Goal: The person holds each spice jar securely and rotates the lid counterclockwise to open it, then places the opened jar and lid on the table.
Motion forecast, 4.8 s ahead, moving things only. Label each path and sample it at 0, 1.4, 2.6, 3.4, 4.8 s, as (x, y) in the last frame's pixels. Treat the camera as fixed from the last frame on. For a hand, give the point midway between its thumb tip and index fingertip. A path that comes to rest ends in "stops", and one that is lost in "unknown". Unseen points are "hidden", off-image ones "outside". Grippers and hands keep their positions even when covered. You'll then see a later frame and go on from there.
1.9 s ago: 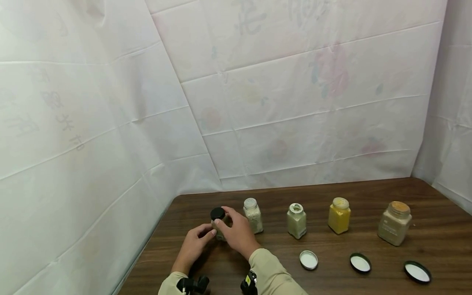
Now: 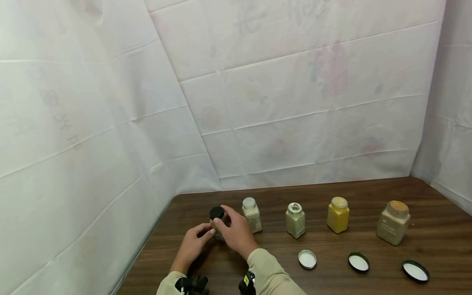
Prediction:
black jar lid with white liner: (217, 212) (217, 212) (220, 213) (226, 223) (223, 235)
right hand: (211, 212) (210, 213) (214, 214) (218, 224) (213, 238)

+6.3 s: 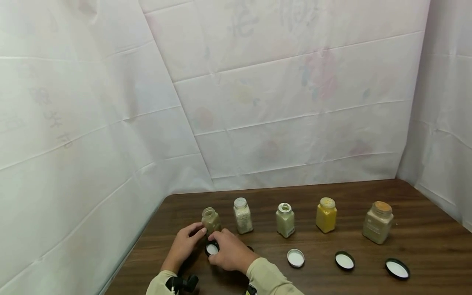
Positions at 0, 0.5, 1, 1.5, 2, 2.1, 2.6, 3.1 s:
black jar lid with white liner: (212, 248) (212, 251) (212, 254) (212, 255) (211, 255) stops
left hand: (199, 227) (200, 228) (200, 227) (200, 227) (200, 227) (200, 228) (194, 225) (190, 233)
right hand: (202, 251) (202, 254) (202, 257) (202, 257) (202, 257) (202, 257) (204, 250) (214, 246)

